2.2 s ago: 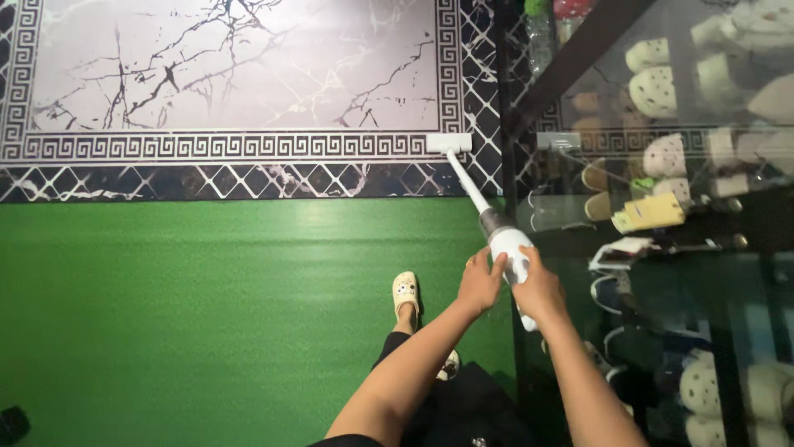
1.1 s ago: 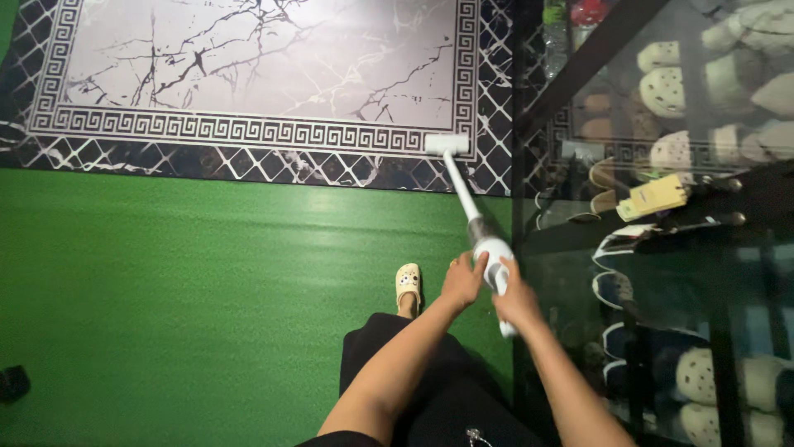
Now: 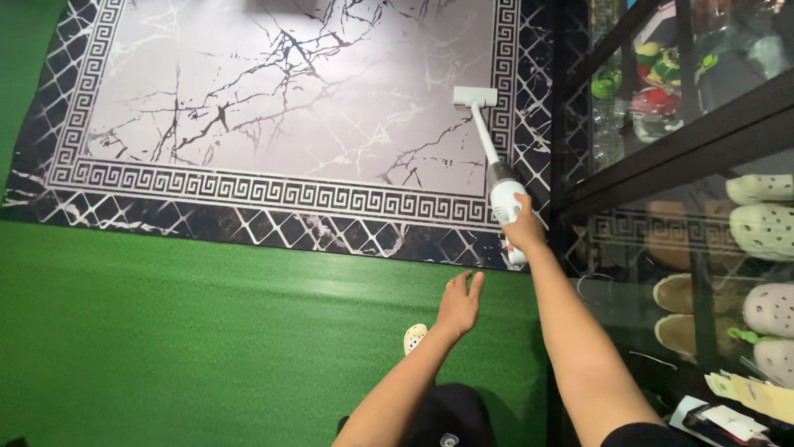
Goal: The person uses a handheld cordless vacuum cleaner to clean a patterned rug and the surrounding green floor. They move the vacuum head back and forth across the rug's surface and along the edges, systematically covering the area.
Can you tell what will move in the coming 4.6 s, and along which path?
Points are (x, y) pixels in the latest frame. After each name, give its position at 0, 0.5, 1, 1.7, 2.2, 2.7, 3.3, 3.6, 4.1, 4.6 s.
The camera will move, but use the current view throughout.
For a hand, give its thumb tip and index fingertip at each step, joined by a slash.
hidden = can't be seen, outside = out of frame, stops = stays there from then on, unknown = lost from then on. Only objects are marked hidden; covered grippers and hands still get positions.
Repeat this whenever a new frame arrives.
white cordless stick vacuum cleaner: (499, 171) (481, 256) (466, 274) (435, 139) (432, 224) (439, 273) (399, 144) (386, 127) (405, 239) (398, 253)
left hand: (481, 277)/(468, 273) (502, 294)/(476, 284) (491, 299)/(466, 288) (432, 266)/(434, 269) (448, 286)/(430, 282) (458, 303)/(438, 298) (406, 265)/(397, 264) (396, 260)/(385, 261) (424, 279)/(408, 278) (417, 270)/(403, 269)
right hand: (509, 230)/(519, 195) (501, 327)/(507, 286) (499, 358)/(504, 321) (451, 197)/(457, 171) (457, 287)/(464, 255) (475, 358)/(478, 320) (426, 197)/(433, 164) (409, 186)/(415, 146) (446, 309)/(448, 264) (442, 328)/(439, 281)

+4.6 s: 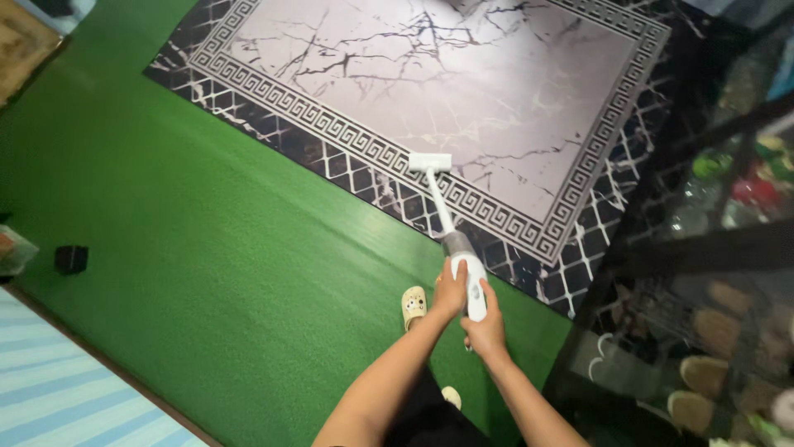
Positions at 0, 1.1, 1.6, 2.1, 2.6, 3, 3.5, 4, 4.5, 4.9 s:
white cordless stick vacuum cleaner: (454, 241) (464, 201) (475, 255) (406, 136) (393, 149) (442, 221) (403, 182) (297, 125) (356, 172) (419, 201)
left hand: (463, 264)/(448, 260) (461, 254)/(453, 258) (490, 272)/(472, 272) (413, 231)/(407, 236) (417, 229)/(407, 235) (473, 226)/(451, 231) (447, 207)/(430, 217) (348, 201)/(342, 212) (396, 180)/(385, 191) (449, 185)/(437, 196)
right hand: (466, 321)/(481, 280) (492, 266)/(498, 225) (525, 329)/(522, 284) (441, 185)/(443, 148) (433, 200)/(432, 162) (508, 273)/(493, 231) (466, 217)/(449, 183) (347, 156)/(334, 125) (419, 203)/(402, 172) (498, 229)/(469, 197)

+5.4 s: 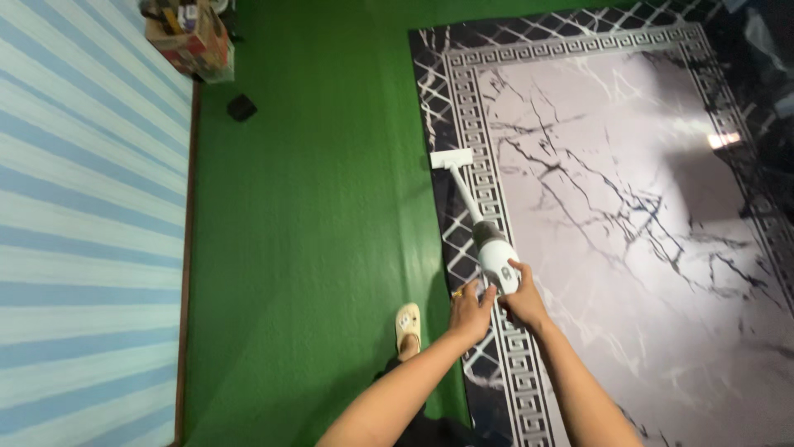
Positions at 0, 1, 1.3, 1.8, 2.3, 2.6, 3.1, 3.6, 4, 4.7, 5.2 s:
white cordless stick vacuum cleaner: (485, 231) (476, 206) (484, 145) (470, 36) (479, 96) (489, 150) (479, 96) (492, 10) (503, 63) (525, 157) (537, 47)
left hand: (493, 289)/(474, 280) (484, 192)/(470, 191) (479, 156)/(466, 159) (471, 112)/(460, 122) (463, 140)/(454, 147) (470, 161)/(462, 167) (472, 150)/(465, 160) (456, 119)/(450, 131) (471, 133)/(464, 143) (529, 175)/(520, 183) (515, 124)/(508, 141)
right hand: (500, 300)/(512, 262) (503, 279)/(510, 240) (510, 206)/(514, 172) (483, 82)/(489, 55) (503, 144)/(506, 115) (516, 207)/(522, 177) (486, 140)/(496, 122) (496, 41)/(505, 28) (511, 99)/(521, 85) (536, 205)/(549, 186) (541, 83)/(553, 70)

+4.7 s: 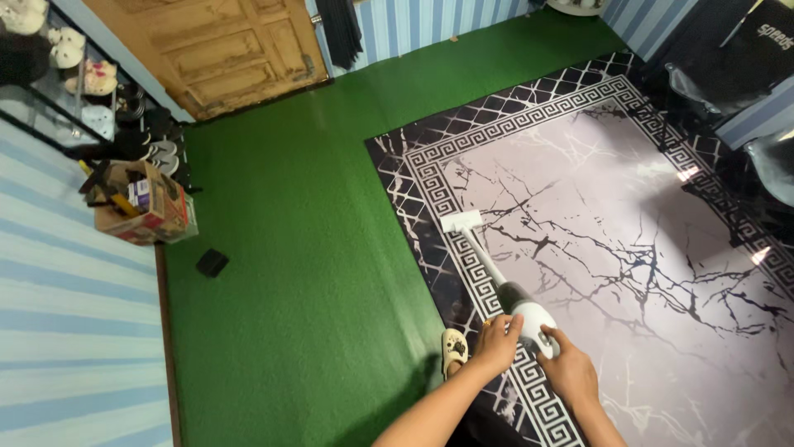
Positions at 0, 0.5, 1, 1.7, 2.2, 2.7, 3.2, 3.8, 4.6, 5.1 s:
white cordless stick vacuum cleaner: (509, 294) (482, 168) (476, 192) (523, 420) (490, 351) outside outside (498, 421) outside (498, 425)
left hand: (519, 316)/(511, 319) (486, 256)/(482, 268) (477, 274)/(473, 282) (538, 428)/(515, 408) (518, 445)/(495, 427) outside outside outside outside outside
right hand: (538, 353)/(545, 324) (497, 203)/(505, 186) (491, 232)/(498, 213) outside (521, 415)/(525, 381) outside outside outside outside outside

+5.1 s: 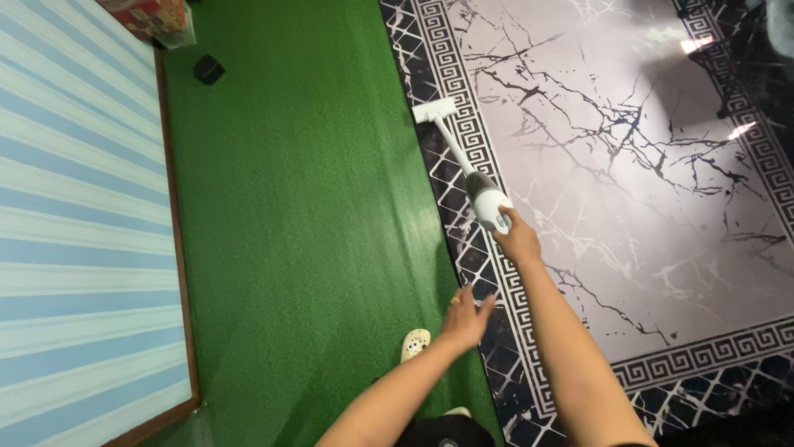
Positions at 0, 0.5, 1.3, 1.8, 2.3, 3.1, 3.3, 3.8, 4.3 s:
white cordless stick vacuum cleaner: (476, 183) (504, 281) (524, 322) (537, 284) (489, 429) (551, 375) (581, 355) outside outside
left hand: (494, 299)/(467, 284) (508, 342)/(487, 319) (506, 389)/(491, 360) (451, 351)/(439, 331) outside/(466, 437) (478, 427)/(473, 398) (481, 399)/(475, 375) outside outside
right hand: (494, 235)/(503, 211) (528, 352)/(544, 325) (516, 378)/(542, 372) (521, 331)/(544, 327) outside (512, 411)/(537, 415) (547, 389)/(571, 394) outside outside

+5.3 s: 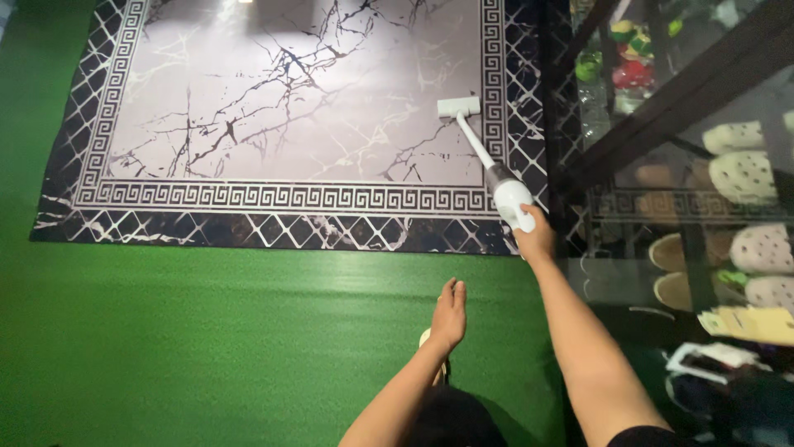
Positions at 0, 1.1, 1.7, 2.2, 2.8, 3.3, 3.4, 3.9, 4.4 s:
white cordless stick vacuum cleaner: (498, 175) (535, 263) (553, 202) (555, 310) (558, 273) (560, 223) (561, 236) (550, 336) (531, 298)
left hand: (460, 284)/(452, 278) (525, 355)/(504, 337) (483, 316)/(467, 305) (540, 367)/(519, 347) (529, 376)/(508, 360) (527, 337)/(505, 326) (541, 340)/(520, 329) (582, 370)/(541, 357) (536, 353)/(512, 342)
right hand: (517, 228)/(523, 205) (541, 334)/(553, 310) (571, 263)/(580, 240) (581, 388)/(590, 362) (578, 342)/(587, 320) (569, 283)/(589, 250) (570, 300)/(590, 265) (582, 420)/(592, 376) (560, 373)/(570, 331)

